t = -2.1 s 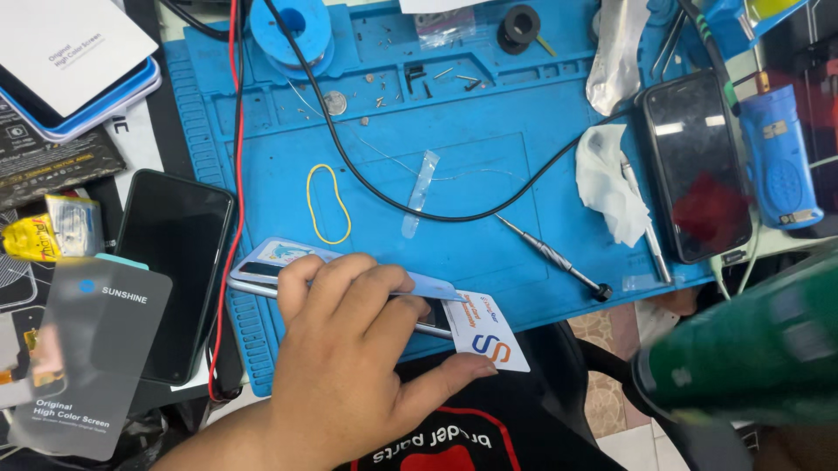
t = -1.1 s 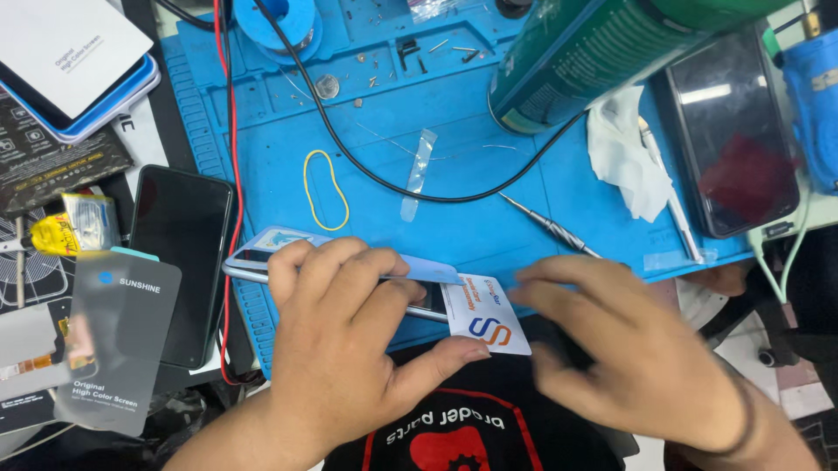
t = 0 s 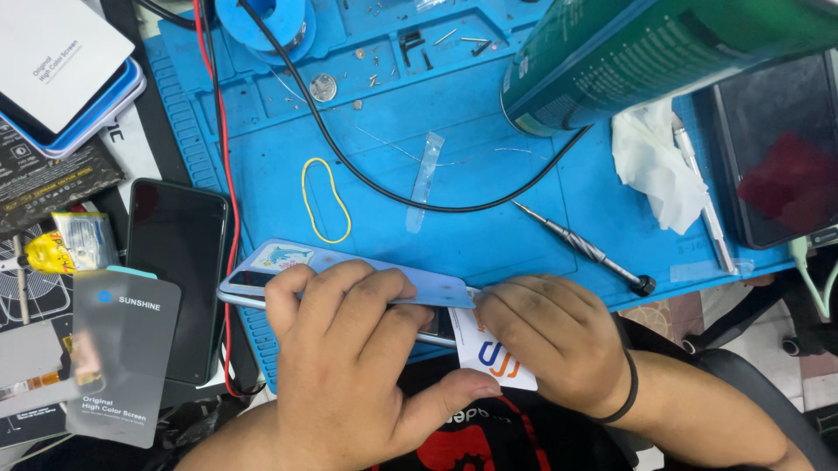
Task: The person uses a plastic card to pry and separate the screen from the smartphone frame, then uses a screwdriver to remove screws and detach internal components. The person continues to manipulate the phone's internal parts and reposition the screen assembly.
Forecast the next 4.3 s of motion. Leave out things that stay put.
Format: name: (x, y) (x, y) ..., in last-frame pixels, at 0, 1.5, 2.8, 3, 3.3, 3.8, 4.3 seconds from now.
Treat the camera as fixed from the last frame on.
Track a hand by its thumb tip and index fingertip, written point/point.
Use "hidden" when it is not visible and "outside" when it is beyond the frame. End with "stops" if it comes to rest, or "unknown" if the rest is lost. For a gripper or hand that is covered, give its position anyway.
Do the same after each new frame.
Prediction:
light blue smartphone with stickered back cover: (346, 290) (351, 295) (351, 294) (349, 298) (350, 301) (354, 306) (357, 305)
white plastic pry card: (492, 345) (514, 357) (497, 357) (496, 361) (499, 361) (509, 366) (500, 367)
left hand: (487, 387)/(415, 315) (450, 298)/(417, 328) (445, 347)/(408, 344) (440, 363)/(401, 356) (446, 377)/(399, 354) (454, 377)/(418, 339) (458, 375)/(425, 336)
right hand: (494, 335)/(482, 296) (505, 356)/(505, 313) (488, 345)/(483, 312) (487, 347)/(485, 311) (490, 352)/(486, 311) (495, 356)/(494, 315) (490, 350)/(486, 320)

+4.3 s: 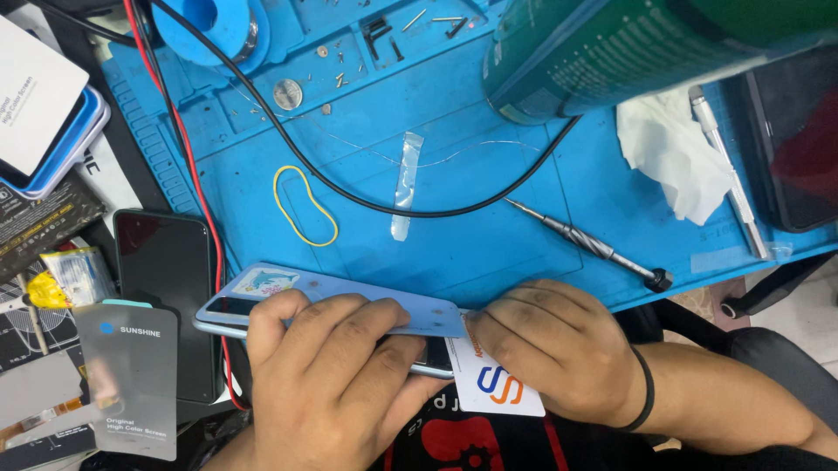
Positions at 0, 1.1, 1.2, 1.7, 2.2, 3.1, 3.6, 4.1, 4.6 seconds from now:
light blue smartphone with stickered back cover: (334, 314) (332, 315) (332, 315) (330, 316) (330, 319) (352, 360) (345, 369) (335, 374) (338, 411)
white plastic pry card: (494, 366) (489, 361) (486, 362) (483, 357) (484, 351) (514, 443) (532, 464) outside outside
left hand: (446, 380)/(408, 341) (445, 380)/(410, 341) (444, 379)/(407, 342) (441, 370)/(408, 335) (440, 364)/(409, 336) (452, 439)/(390, 406) outside/(369, 433) outside/(334, 422) (341, 441)/(317, 403)
right hand: (484, 347)/(476, 317) (480, 347)/(469, 311) (483, 348)/(469, 310) (478, 343)/(467, 308) (483, 342)/(467, 303) (507, 401)/(500, 364) (505, 419)/(492, 382) outside/(441, 395) outside/(437, 438)

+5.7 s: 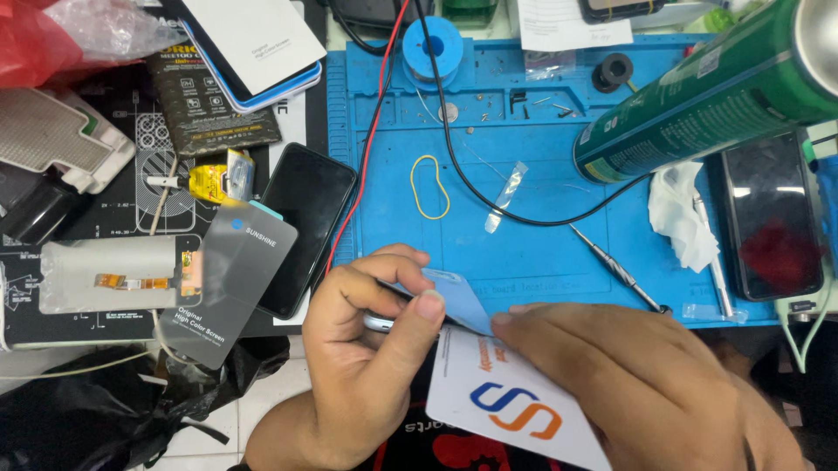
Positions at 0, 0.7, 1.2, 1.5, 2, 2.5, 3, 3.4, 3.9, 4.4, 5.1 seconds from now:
light blue smartphone with stickered back cover: (432, 304) (435, 297) (436, 299) (434, 303) (435, 306) (430, 309) (430, 319) (439, 326) (440, 326) (438, 324) (433, 324)
white plastic pry card: (513, 399) (497, 396) (511, 400) (511, 400) (507, 397) (509, 402) (562, 404) (581, 413) (554, 410) (523, 396) (516, 398)
left hand: (437, 307)/(403, 312) (440, 294)/(410, 307) (442, 298)/(414, 315) (444, 305)/(414, 324) (441, 313)/(407, 327) (438, 320)/(400, 332) (445, 382)/(435, 343) (452, 392)/(439, 358) (456, 387)/(443, 354) (453, 382)/(440, 347) (460, 406)/(440, 341)
right hand: (517, 394)/(518, 326) (539, 397)/(517, 321) (533, 403)/(521, 327) (537, 405)/(522, 328) (535, 403)/(519, 330) (534, 400)/(522, 334) (519, 384)/(529, 338) (551, 395)/(574, 369) (562, 429)/(540, 380) (519, 382)/(514, 334) (494, 370)/(501, 324)

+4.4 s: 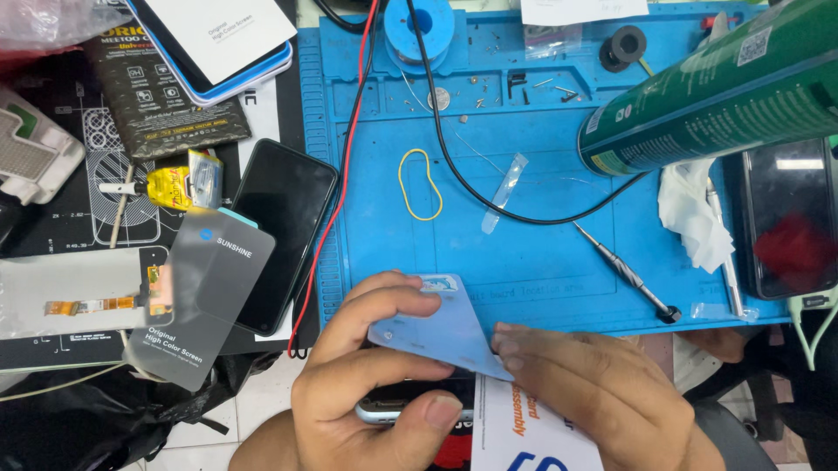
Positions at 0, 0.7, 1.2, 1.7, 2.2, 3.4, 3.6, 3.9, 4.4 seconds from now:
green spray can: (720, 97) (720, 97) (720, 97) (720, 97) (720, 97) (821, 331) (835, 365) (725, 435) (656, 416)
light blue smartphone with stickered back cover: (436, 343) (430, 344) (429, 347) (427, 353) (417, 378) (449, 336) stops
white plastic pry card: (530, 425) (521, 419) (515, 413) (512, 407) (515, 420) (532, 335) stops
left hand: (454, 408)/(438, 367) (462, 439)/(438, 361) (454, 449)/(432, 365) (454, 451)/(432, 367) (408, 394)/(408, 353) (477, 388)/(463, 367) (480, 385)/(470, 365) (484, 387)/(472, 368) (487, 392)/(472, 368)
right hand: (525, 410)/(519, 356) (496, 386)/(504, 339) (487, 374)/(496, 331) (483, 364)/(492, 327) (475, 400)/(484, 348) unknown

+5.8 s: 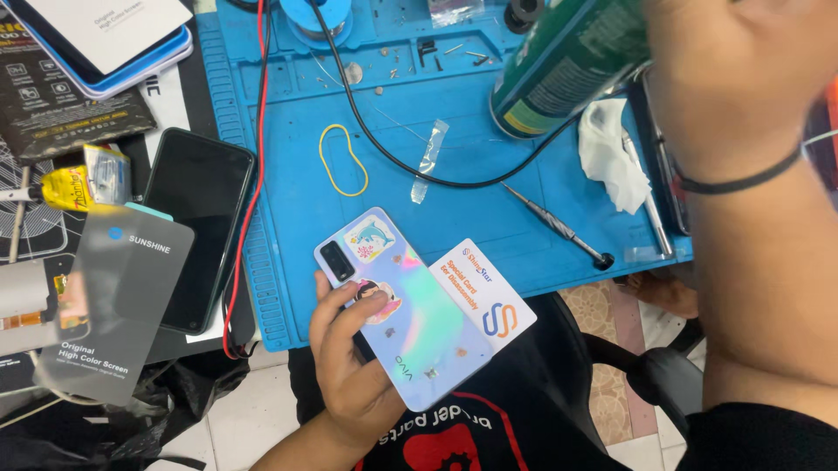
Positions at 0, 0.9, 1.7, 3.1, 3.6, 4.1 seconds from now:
light blue smartphone with stickered back cover: (403, 307) (401, 314) (388, 315) (409, 324) (414, 322) (417, 322)
white plastic pry card: (483, 293) (484, 304) (491, 308) (507, 310) (497, 326) (492, 317)
left hand: (441, 357)/(426, 337) (431, 355)/(414, 322) (393, 332)/(376, 299) (407, 315)/(388, 281) stops
right hand: (652, 45)/outside (475, 315)/(459, 276) (466, 326)/(458, 270) (462, 313)/(469, 269) (451, 298)/(446, 258) (449, 306)/(447, 252)

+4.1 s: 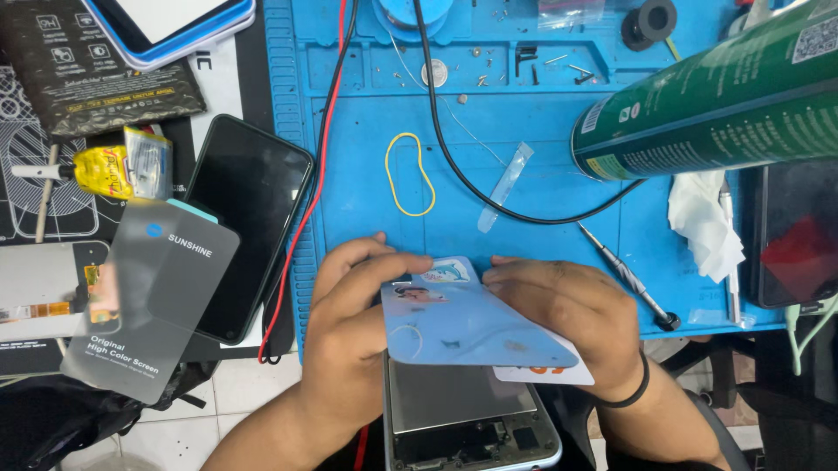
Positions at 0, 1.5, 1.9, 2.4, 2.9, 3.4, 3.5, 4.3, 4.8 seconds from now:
light blue smartphone with stickered back cover: (461, 360) (463, 353) (463, 352) (459, 351) (461, 353) (457, 353) (456, 354) (446, 354) (442, 360)
white plastic pry card: (545, 372) (585, 348) (527, 359) (521, 359) (538, 332) (515, 335) (516, 338) (514, 330) (513, 325)
left hand: (444, 342)/(440, 309) (445, 322)/(440, 294) (431, 324)/(435, 298) (446, 329)/(440, 299) (440, 315)/(447, 290) (441, 316)/(447, 290) (434, 322)/(445, 296) (438, 338)/(437, 301) (413, 330)/(424, 307)
right hand: (497, 348)/(504, 290) (514, 333)/(523, 291) (488, 323)/(492, 285) (494, 322)/(494, 278) (499, 319)/(497, 278) (482, 315)/(479, 272) (480, 309)/(478, 272) (475, 322)/(479, 270) (467, 326)/(458, 267)

